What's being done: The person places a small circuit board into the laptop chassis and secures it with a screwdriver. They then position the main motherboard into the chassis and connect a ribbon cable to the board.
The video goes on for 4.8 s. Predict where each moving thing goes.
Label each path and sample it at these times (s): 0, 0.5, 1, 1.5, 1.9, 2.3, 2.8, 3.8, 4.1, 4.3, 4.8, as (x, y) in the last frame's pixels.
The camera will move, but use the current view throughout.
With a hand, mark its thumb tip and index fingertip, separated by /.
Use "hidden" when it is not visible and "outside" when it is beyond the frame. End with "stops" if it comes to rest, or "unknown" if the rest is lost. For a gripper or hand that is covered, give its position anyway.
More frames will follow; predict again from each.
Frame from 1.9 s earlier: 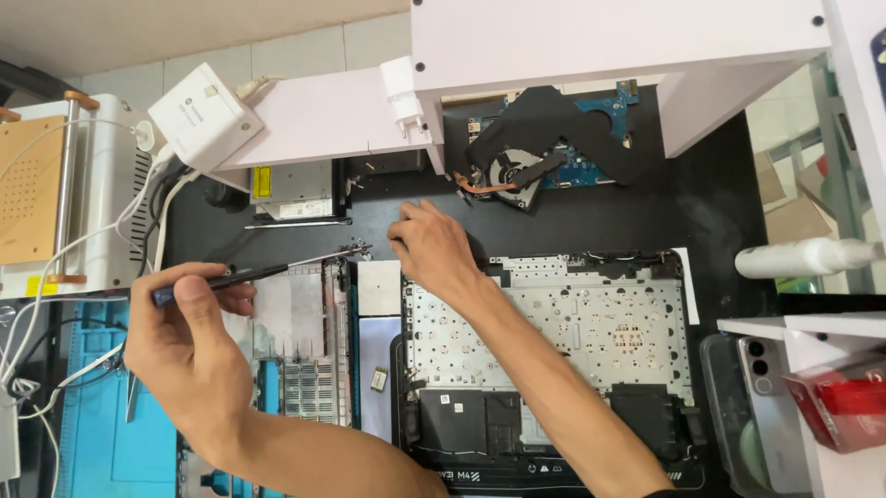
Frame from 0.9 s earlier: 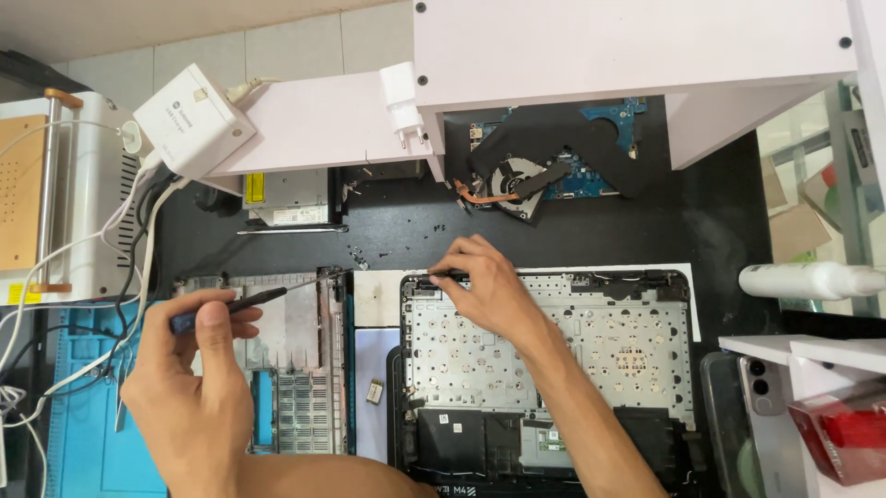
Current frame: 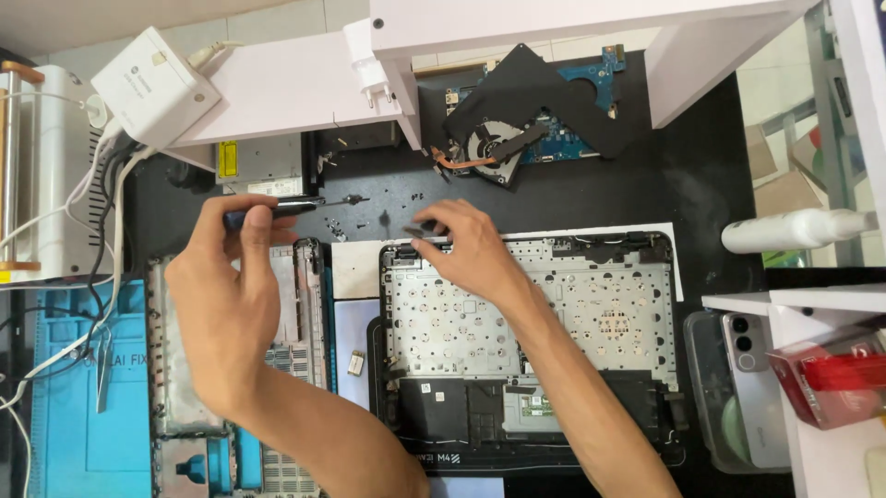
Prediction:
blue-handled screwdriver: (287, 209) (334, 196) (302, 206) (331, 201) (325, 203) (308, 208) (321, 211) (199, 256) (190, 267) (197, 264) (232, 253)
left hand: (258, 201)/(261, 204) (315, 187)/(319, 190) (276, 199)/(284, 202) (308, 191)/(317, 196) (299, 194)/(310, 196) (279, 200)/(292, 201) (295, 203)/(308, 201) (161, 261)/(172, 257) (147, 274)/(157, 269) (155, 268)/(170, 263) (203, 243)/(213, 249)
right hand: (416, 246)/(417, 222) (414, 240)/(428, 177) (411, 240)/(424, 177) (412, 242)/(425, 177) (413, 240)/(422, 178) (412, 235)/(414, 196) (421, 214)/(423, 206) (364, 275)/(364, 252) (339, 324)/(333, 295) (343, 327)/(329, 299) (365, 305)/(350, 278)

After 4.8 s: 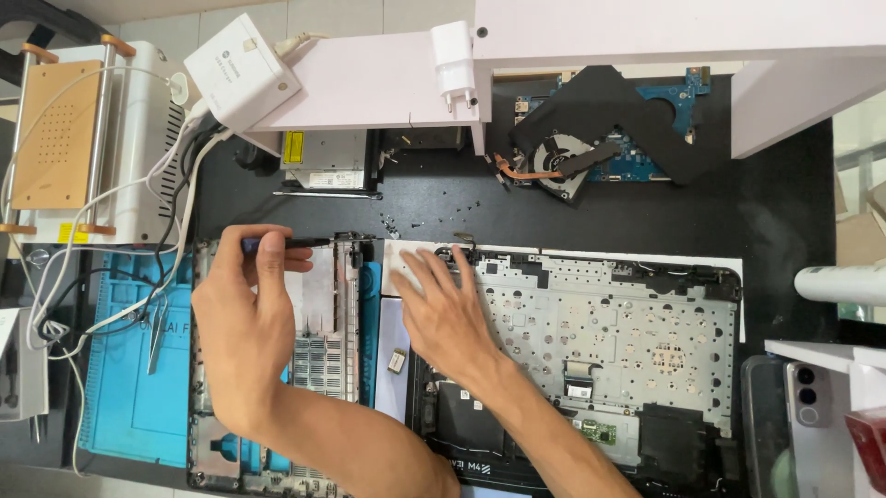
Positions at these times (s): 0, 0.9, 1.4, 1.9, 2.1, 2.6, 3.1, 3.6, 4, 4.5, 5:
blue-handled screwdriver: (298, 243) (292, 256) (313, 237) (329, 230) (349, 216) (378, 206) (365, 210) (319, 233) (318, 237) (314, 236) (383, 263)
left hand: (274, 232)/(279, 237) (265, 250)/(271, 251) (289, 227)/(293, 230) (305, 219)/(304, 216) (324, 210)/(323, 208) (354, 196)/(352, 195) (341, 201)/(343, 199) (289, 221)/(291, 224) (291, 226)/(294, 228) (286, 226)/(291, 228) (344, 235)/(356, 244)
right hand: (409, 308)/(398, 278) (410, 310)/(415, 249) (414, 309)/(418, 250) (469, 305)/(466, 267) (538, 300)/(548, 256) (537, 299)/(552, 249) (535, 298)/(550, 248) (531, 299)/(545, 252) (531, 301)/(544, 252) (529, 300)/(542, 253) (526, 303)/(534, 270)

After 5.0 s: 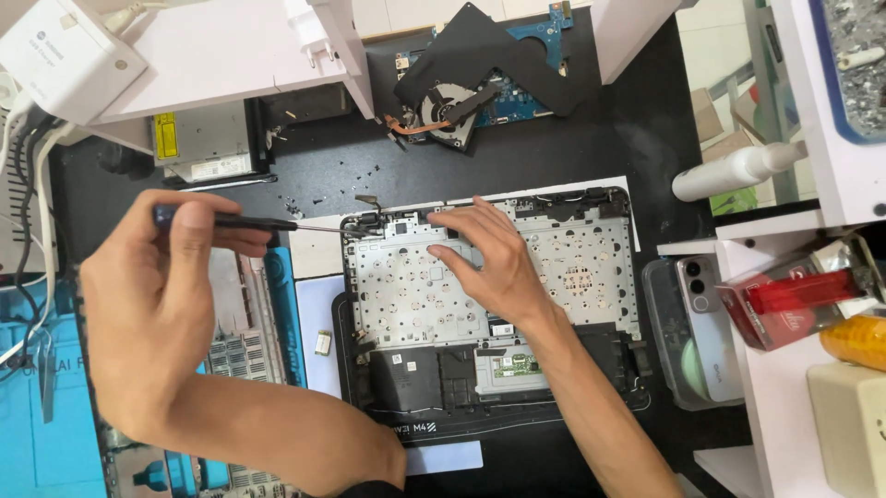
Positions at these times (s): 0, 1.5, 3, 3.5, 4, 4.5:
blue-handled screwdriver: (253, 223) (321, 218) (120, 235) (149, 226) (221, 172) (242, 174)
small circuit board with ribbon cable: (367, 199) (413, 238) hidden hidden (363, 215) (371, 222)
left hand: (195, 196)/(221, 208) (292, 196)/(303, 203) (63, 238)/(78, 237) (105, 229)/(114, 225) (202, 176)/(204, 166) (218, 167)/(224, 168)
right hand: (432, 252)/(433, 217) (435, 250)/(436, 241) (338, 189)/(336, 180) (317, 183)/(299, 169) (381, 215)/(376, 204) (389, 216)/(382, 214)

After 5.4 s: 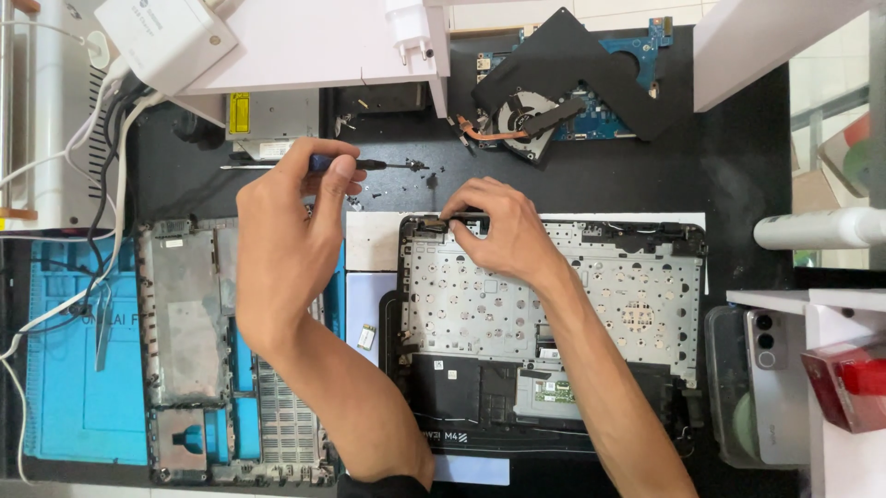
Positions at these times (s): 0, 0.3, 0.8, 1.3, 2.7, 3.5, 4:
blue-handled screwdriver: (363, 163) (346, 169) (333, 171) (326, 192) (285, 213) (319, 212) (334, 193)
small circuit board with ribbon cable: (435, 223) (435, 225) (435, 225) (435, 225) (440, 245) (436, 228) (436, 228)
left hand: (347, 157)/(350, 159) (330, 163)/(332, 163) (312, 167)/(316, 166) (303, 179)/(311, 183) (244, 190)/(256, 199) (284, 190)/(285, 199) (311, 188)/(312, 188)
right hand: (458, 226)/(453, 217) (454, 209)/(450, 178) (457, 206)/(446, 171) (463, 209)/(455, 180) (464, 269)/(449, 232) (572, 345)/(564, 322) (579, 387)/(580, 373)

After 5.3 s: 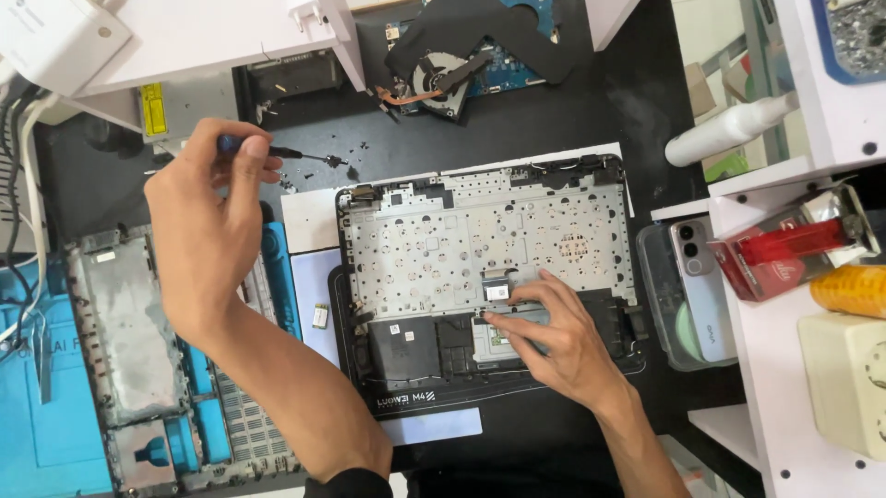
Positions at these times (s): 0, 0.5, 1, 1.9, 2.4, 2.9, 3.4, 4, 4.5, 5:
blue-handled screwdriver: (281, 152) (272, 161) (291, 168) (257, 172) (243, 188) (265, 289) (279, 329) (292, 346) (301, 327) hidden
left hand: (259, 139)/(258, 144) (238, 140)/(240, 151) (253, 144)/(255, 159) (217, 153)/(224, 163) (201, 169)/(205, 177) (261, 322)/(251, 317) (283, 356)/(275, 340) (300, 357)/(287, 345) (317, 354)/(294, 340) (391, 218)/(368, 171)
right hand: (507, 337)/(488, 319) (543, 319)/(538, 304) (576, 321)/(574, 297) (564, 323)/(564, 300) (564, 322)/(564, 297) (564, 322)/(564, 297) (564, 324)/(563, 299) (564, 324)/(565, 297) (570, 305)/(571, 277) (558, 169)/(568, 128)

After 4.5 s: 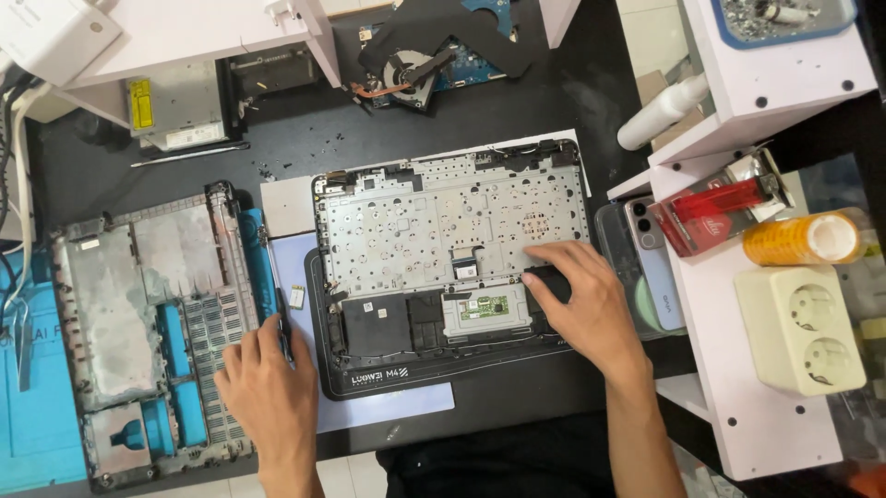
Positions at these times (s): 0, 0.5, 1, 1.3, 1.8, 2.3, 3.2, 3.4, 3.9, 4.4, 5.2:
cooling fan with copper heat pipe and black sheet: (408, 77) (408, 77) (409, 74) (409, 72) (410, 79) (412, 82) (415, 53) (411, 45) (408, 58) (398, 73) (374, 70)
left hand: (295, 332)/(272, 319) (362, 198)/(339, 154) (406, 120)/(395, 71) (422, 116)/(391, 43) (418, 112)/(388, 40) (419, 118)/(391, 37) (423, 87)/(389, 11) (418, 80)/(383, 4) (420, 93)/(384, 5) (408, 112)/(377, 24) (390, 107)/(363, 59)
right hand: (530, 279)/(531, 253) (515, 152)/(523, 114) (453, 99)/(452, 36) (451, 84)/(449, 21) (475, 66)/(483, 6) (480, 62)/outside (478, 74)/(486, 8) (479, 68)/(487, 3) outside (497, 73)/outside (494, 79)/(440, 5)

